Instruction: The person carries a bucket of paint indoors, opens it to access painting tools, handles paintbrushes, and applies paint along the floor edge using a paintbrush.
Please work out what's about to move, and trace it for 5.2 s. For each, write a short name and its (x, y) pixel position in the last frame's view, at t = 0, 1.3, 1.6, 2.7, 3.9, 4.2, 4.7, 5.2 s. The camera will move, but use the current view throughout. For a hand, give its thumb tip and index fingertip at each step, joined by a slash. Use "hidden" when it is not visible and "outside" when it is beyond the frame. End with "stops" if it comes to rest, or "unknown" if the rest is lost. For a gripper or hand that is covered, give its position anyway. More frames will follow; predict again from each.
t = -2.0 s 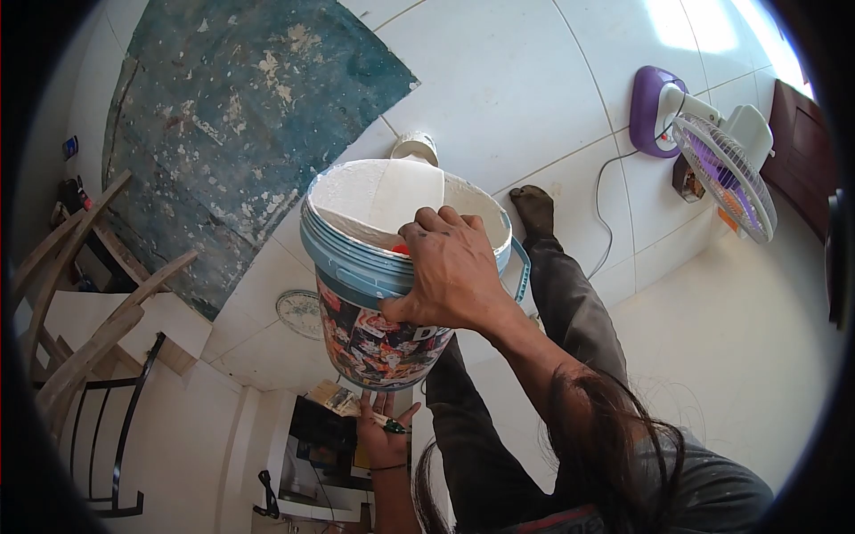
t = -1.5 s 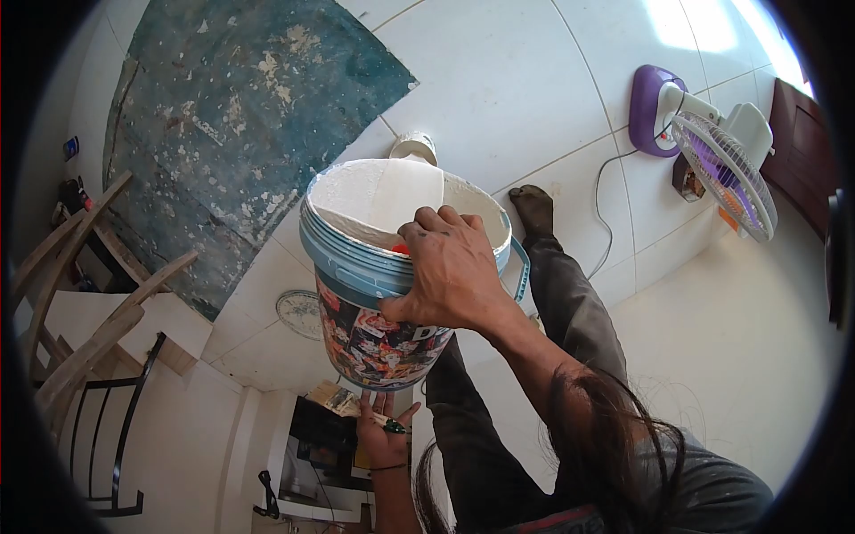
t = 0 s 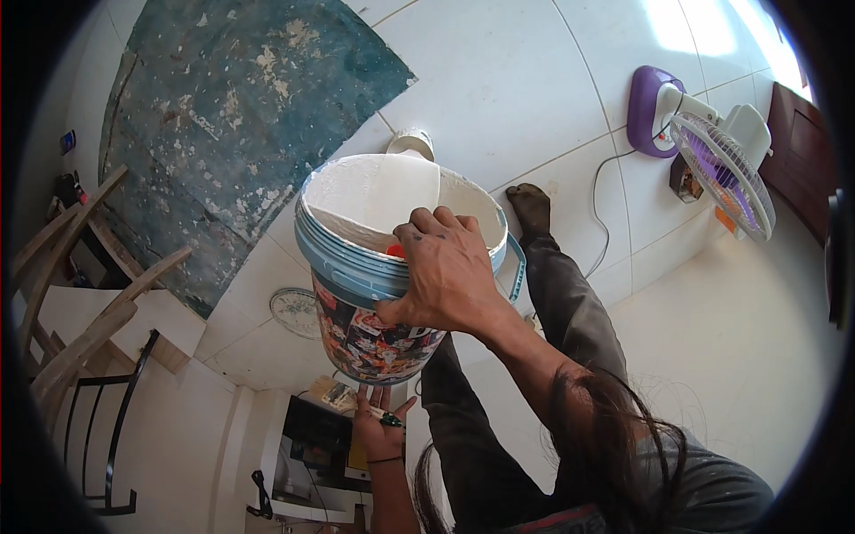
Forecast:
blue paint bucket with printed label: (394, 270) (382, 269) (382, 270) (386, 273) (382, 273) (384, 275) (373, 285) (368, 289)
wooden paintbrush with green tip: (353, 400) (358, 362) (306, 381) (362, 286) (373, 298) (379, 300) (462, 207) (415, 153)
left hand: (356, 391)/(364, 378) (364, 350)/(370, 340) (324, 363)/(331, 349) (375, 308)/(373, 300) (377, 318)/(375, 307) (373, 326)/(376, 314) (401, 325)/(371, 288) (417, 344)/(374, 288)
right hand: (391, 301)/(413, 242) (376, 343)/(384, 282) (377, 346)/(382, 287) (375, 356)/(380, 300) (357, 378)/(384, 339) (370, 380)/(382, 348) (518, 228)/(512, 209) (439, 124)/(442, 128)

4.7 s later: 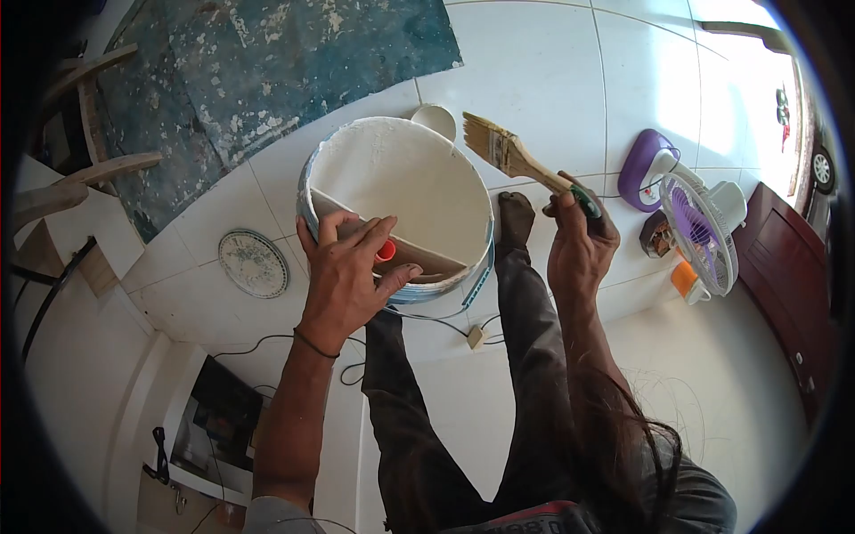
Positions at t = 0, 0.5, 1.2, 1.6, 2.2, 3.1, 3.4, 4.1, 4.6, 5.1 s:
blue paint bucket with printed label: (397, 214) (399, 212) (397, 214) (387, 215) (380, 218) (360, 250) (348, 275) (344, 297) (369, 304) (409, 271)
wooden paintbrush with green tip: (521, 160) (465, 114) (457, 118) (459, 113) (470, 114) (463, 115) (459, 127) (498, 208) (524, 242) (604, 225)
left hand: (414, 265)/(392, 217) (422, 292)/(395, 218) (419, 291)/(391, 219) (405, 294)/(373, 221) (393, 309)/(359, 234) (362, 345)/(328, 284) (317, 339)/(313, 310) (275, 340)/(268, 334) (327, 368)/(312, 353) (377, 496)/(340, 423)
right hand: (569, 190)/(562, 177) (501, 96)/(499, 101) (473, 94)/(482, 106) (474, 89)/(484, 102) (493, 90)/(493, 103) (485, 96)/(485, 104) (481, 114)/(482, 116) (542, 219)/(537, 215) (560, 261)/(553, 257) (622, 260)/(615, 253)

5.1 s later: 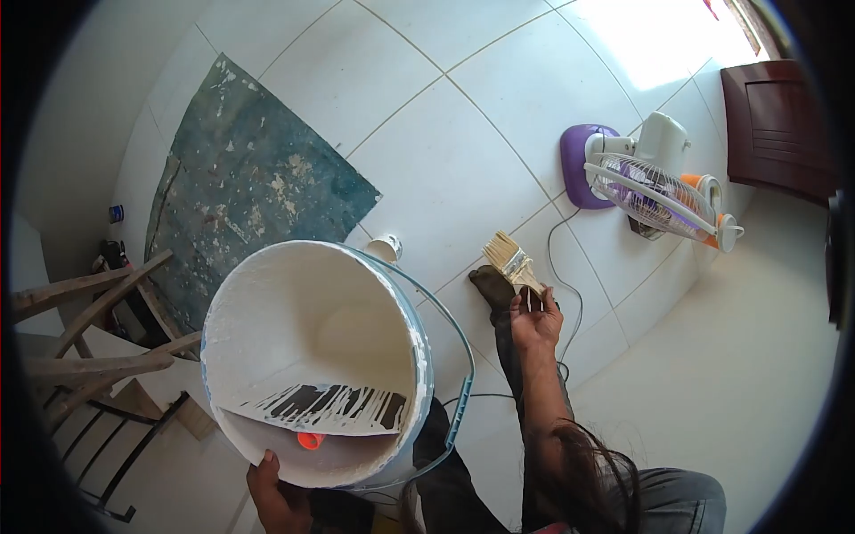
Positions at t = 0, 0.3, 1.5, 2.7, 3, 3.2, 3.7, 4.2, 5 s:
blue paint bucket with printed label: (321, 366) (321, 157) (418, 127) stops
wooden paintbrush with green tip: (516, 266) (538, 256) (462, 299) (383, 364) (382, 360) (401, 344) (402, 346) (386, 358) (404, 341)
round blue bucket lid: (316, 391) (316, 391) (316, 391) (301, 408) (298, 421) (320, 376) (320, 376) (313, 382) (187, 312)
left hand: (269, 449)/(278, 431) (261, 252)/(277, 239) (332, 327)/(326, 322) (307, 432)/(306, 428) (276, 435)/(281, 431) (262, 407)/(282, 415) (348, 387)/(358, 387) (338, 397)/(341, 395) (247, 320)/(267, 310)
right hand: (551, 284)/(543, 282) (571, 279)/(562, 275) (477, 305)/(465, 299) (392, 356)/(386, 357) (406, 344)/(401, 346) (427, 329)/(419, 331) (421, 330)/(411, 331) (396, 341)/(389, 344) (436, 318)/(431, 322)

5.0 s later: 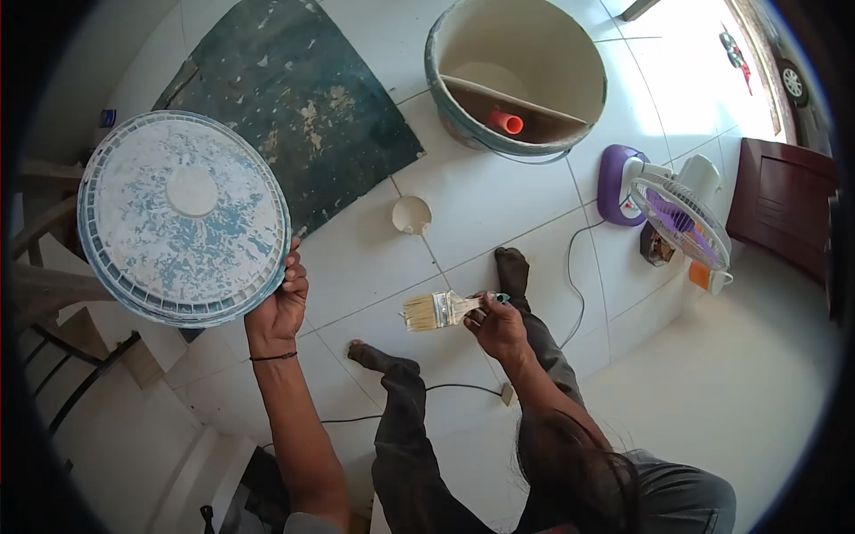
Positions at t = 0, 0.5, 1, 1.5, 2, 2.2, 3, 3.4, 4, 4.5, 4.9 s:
wooden paintbrush with green tip: (446, 310) (488, 284) (490, 278) (482, 280) (499, 253) (495, 248) (452, 246) (438, 253) (313, 324) (185, 381) (155, 370)
round blue bucket lid: (184, 219) (524, 80) (521, 72) (529, 79) (513, 67) stops
small paint can: (412, 215) (412, 215) (412, 215) (412, 215) (412, 215) (412, 215) (379, 227) (355, 246) (228, 382) (158, 426) (129, 394)
left hand: (268, 247)/(298, 239) (460, 84)/(440, 84) (463, 75)/(445, 68) (534, 108)/(539, 46) (434, 238)/(376, 235) (445, 231)/(391, 242) (402, 224)/(367, 219) (388, 240)/(354, 233) (276, 355)/(247, 348) (196, 395)/(180, 393) (168, 367)/(157, 366)
right hand: (490, 289)/(481, 293) (531, 273)/(522, 276) (532, 265)/(524, 268) (525, 263)/(515, 266) (539, 241)/(527, 241) (531, 232)/(518, 232) (472, 226)/(455, 229) (454, 233)/(436, 235) (312, 314)/(302, 312) (173, 372)/(171, 373) (144, 358)/(144, 360)

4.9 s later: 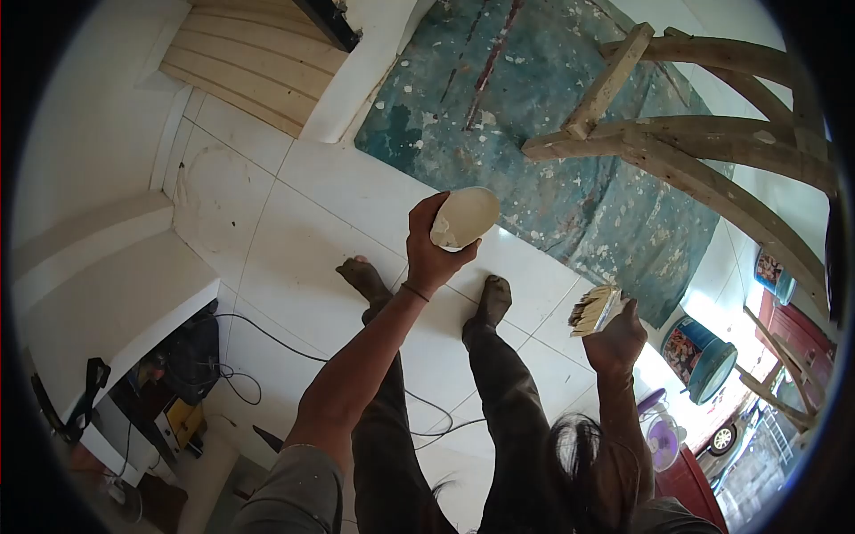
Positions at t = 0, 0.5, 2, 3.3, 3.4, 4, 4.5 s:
wooden paintbrush with green tip: (600, 311) (540, 195) (494, 275) hidden hidden outside outside
small paint can: (464, 219) (461, 135) (502, 167) stops
left hand: (475, 237)/(446, 196) (465, 146)/(451, 113) (317, 335)/(323, 316) unknown
right hand: (635, 300)/(624, 293) (572, 192)/(560, 181) (592, 289)/(568, 266) unknown

